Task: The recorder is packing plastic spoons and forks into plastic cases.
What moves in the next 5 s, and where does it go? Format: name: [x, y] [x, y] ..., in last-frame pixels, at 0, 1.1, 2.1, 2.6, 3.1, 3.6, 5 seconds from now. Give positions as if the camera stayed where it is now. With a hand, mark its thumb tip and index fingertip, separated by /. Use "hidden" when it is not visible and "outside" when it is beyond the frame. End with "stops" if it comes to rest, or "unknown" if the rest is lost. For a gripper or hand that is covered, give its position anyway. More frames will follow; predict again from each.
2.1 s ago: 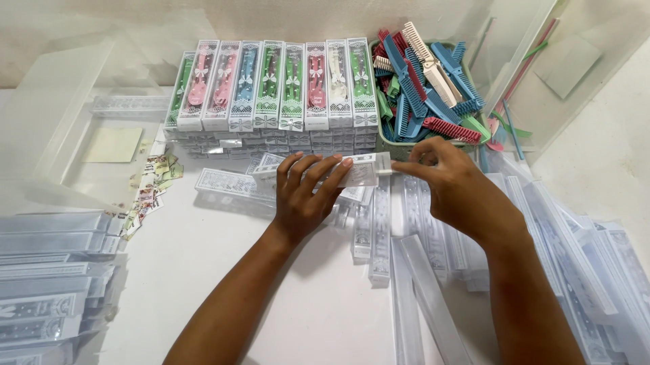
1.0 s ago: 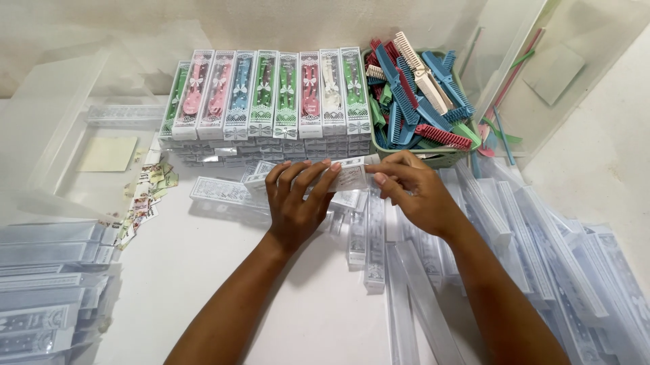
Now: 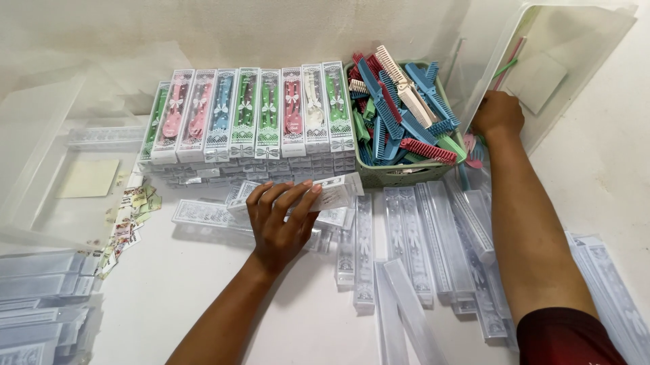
clear plastic case with white cutlery: [297, 197] [294, 198] [288, 199] [287, 198] [287, 198] [286, 198] [278, 199]
white plastic chopstick: hidden [527, 55] [462, 144] [369, 173] [350, 193] hidden hidden
left hand: [321, 201]/[317, 188] [322, 203]/[321, 187] [316, 203]/[313, 185] [316, 201]/[309, 183] [317, 202]/[310, 185] [319, 203]/[312, 182] [312, 200]/[302, 182]
right hand: [472, 113]/[474, 105] [519, 82]/[522, 83] [501, 117]/[509, 116] [390, 160]/[393, 154] [358, 198]/[363, 188] [346, 211]/[339, 194] [343, 193]/[337, 177]

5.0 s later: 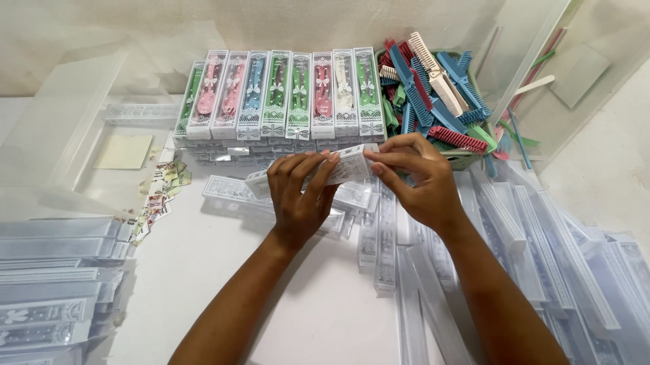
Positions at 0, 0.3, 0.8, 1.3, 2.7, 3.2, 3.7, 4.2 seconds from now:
clear plastic case with white cutlery: [312, 170] [303, 172] [333, 101] [358, 95] [188, 91] stops
clear plastic case with blue cutlery: hidden hidden [319, 184] [319, 184] [319, 184] [315, 185] [338, 161] [323, 147]
left hand: [341, 176]/[334, 156] [339, 177]/[338, 170] [348, 186]/[349, 163] [349, 175]/[355, 155] [184, 150]/[188, 115] [207, 154]/[213, 134] [340, 171]/[340, 147] [325, 158]/[329, 140]
right hand: [373, 170]/[369, 154] [374, 175]/[381, 160] [365, 178]/[370, 162] [364, 176]/[367, 168] [409, 148]/[401, 137] [360, 209]/[366, 180] [390, 174]/[383, 149] [389, 153]/[378, 143]

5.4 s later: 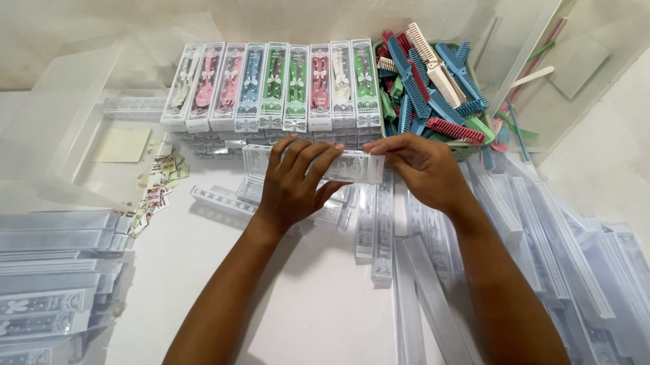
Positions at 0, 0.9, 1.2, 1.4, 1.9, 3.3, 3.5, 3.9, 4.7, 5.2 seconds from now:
blue plastic spoon: hidden hidden hidden hidden [512, 113] [421, 141] [400, 144] [377, 153] hidden hidden
left hand: [350, 182]/[336, 148] [343, 177]/[333, 147] [343, 177]/[332, 148] [343, 178]/[334, 149] [342, 177]/[333, 148] [343, 170]/[334, 142] [341, 169]/[333, 140] [342, 168]/[331, 141] [335, 168]/[327, 139] [339, 171]/[331, 142]
right hand: [386, 161]/[376, 152] [501, 116]/[524, 115] [488, 147]/[499, 145] [489, 156]/[491, 150] [512, 124]/[518, 130] [422, 135]/[389, 141] [411, 135]/[410, 115] [395, 147]/[409, 140] [562, 86]/[555, 79] [510, 129]/[522, 130]

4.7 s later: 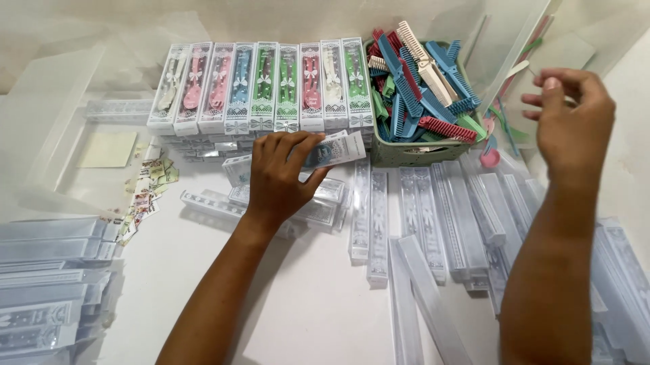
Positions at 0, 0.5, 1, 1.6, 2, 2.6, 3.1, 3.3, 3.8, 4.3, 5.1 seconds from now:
clear plastic case with blue cutlery: [295, 158] [298, 158] [296, 161] [297, 162] [303, 167] [302, 167] [299, 161] [302, 162] [301, 158] [304, 162] [308, 168]
blue plastic fork: hidden hidden hidden hidden hidden [517, 86] [560, 87] [552, 105] [437, 127] [379, 150] hidden
left hand: [329, 164]/[320, 134] [333, 167]/[324, 138] [332, 171]/[323, 141] [334, 174]/[326, 145] [339, 180]/[330, 150] [339, 180]/[330, 149] [334, 170]/[325, 142] [335, 170]/[326, 141] [332, 166]/[322, 138] [339, 168]/[329, 141] [345, 175]/[338, 147]
right hand: [553, 80]/[546, 73] [500, 123]/[512, 124] [490, 136]/[501, 120] [529, 100]/[532, 93] [504, 109]/[521, 112] [528, 90]/[537, 79] [605, 93]/[608, 95] [617, 116]/[626, 117] [494, 111]/[503, 121] [404, 137]/[415, 139] [380, 157]/[371, 172]

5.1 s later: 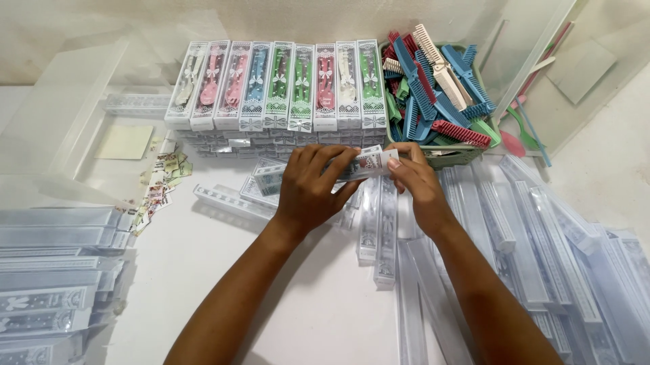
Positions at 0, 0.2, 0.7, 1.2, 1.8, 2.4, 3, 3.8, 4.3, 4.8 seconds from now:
clear plastic case with blue cutlery: [324, 169] [323, 163] [326, 155] [329, 155] [327, 156] [331, 158] [323, 158] [319, 155] [325, 157] [321, 151]
blue plastic chopstick: [533, 133] [533, 133] hidden hidden [539, 82] [517, 134] [454, 144] [387, 157] hidden hidden
left hand: [360, 177]/[355, 149] [355, 174]/[349, 142] [350, 167]/[341, 133] [346, 169]/[342, 135] [346, 170]/[341, 138] [348, 171]/[344, 137] [344, 170]/[340, 137] [339, 168]/[337, 136] [345, 171]/[343, 137] [338, 165]/[335, 130]
right hand: [395, 161]/[385, 175] [393, 159]/[383, 156] [497, 100]/[495, 92] [533, 138]/[536, 130] [560, 97]/[564, 91] [538, 131]/[547, 123] [465, 144]/[464, 135] [396, 156]/[392, 138] [393, 148]/[403, 143] [589, 61]/[559, 57]

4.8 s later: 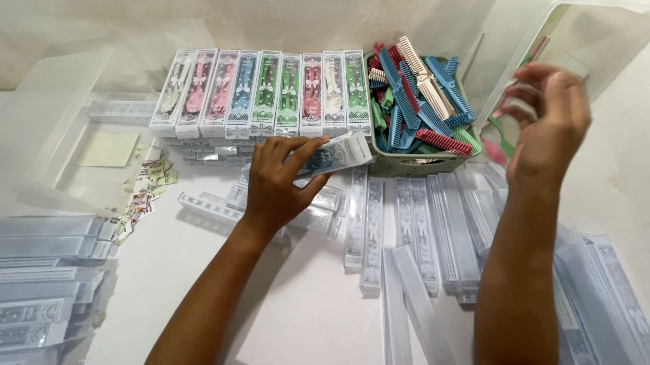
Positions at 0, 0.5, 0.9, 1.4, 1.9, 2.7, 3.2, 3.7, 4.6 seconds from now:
clear plastic case with blue cutlery: [310, 160] [310, 161] [310, 160] [307, 163] [314, 168] [317, 166] [320, 167] [321, 169] [342, 107]
blue plastic chopstick: hidden hidden hidden [556, 42] [556, 103] [389, 152] hidden hidden hidden
left hand: [327, 174]/[323, 140] [328, 174]/[323, 139] [329, 174]/[324, 140] [327, 175]/[322, 141] [336, 183]/[332, 150] [337, 179]/[332, 148] [338, 183]/[336, 149] [341, 184]/[339, 150] [364, 194]/[355, 152]
right hand: [562, 75]/[534, 71] [499, 60]/[487, 58] [477, 69]/[484, 59] [537, 49]/[553, 49] [580, 112]/outside [415, 144]/[418, 135] [383, 176]/[371, 170] [376, 174]/[382, 147] [377, 176]/[377, 162]

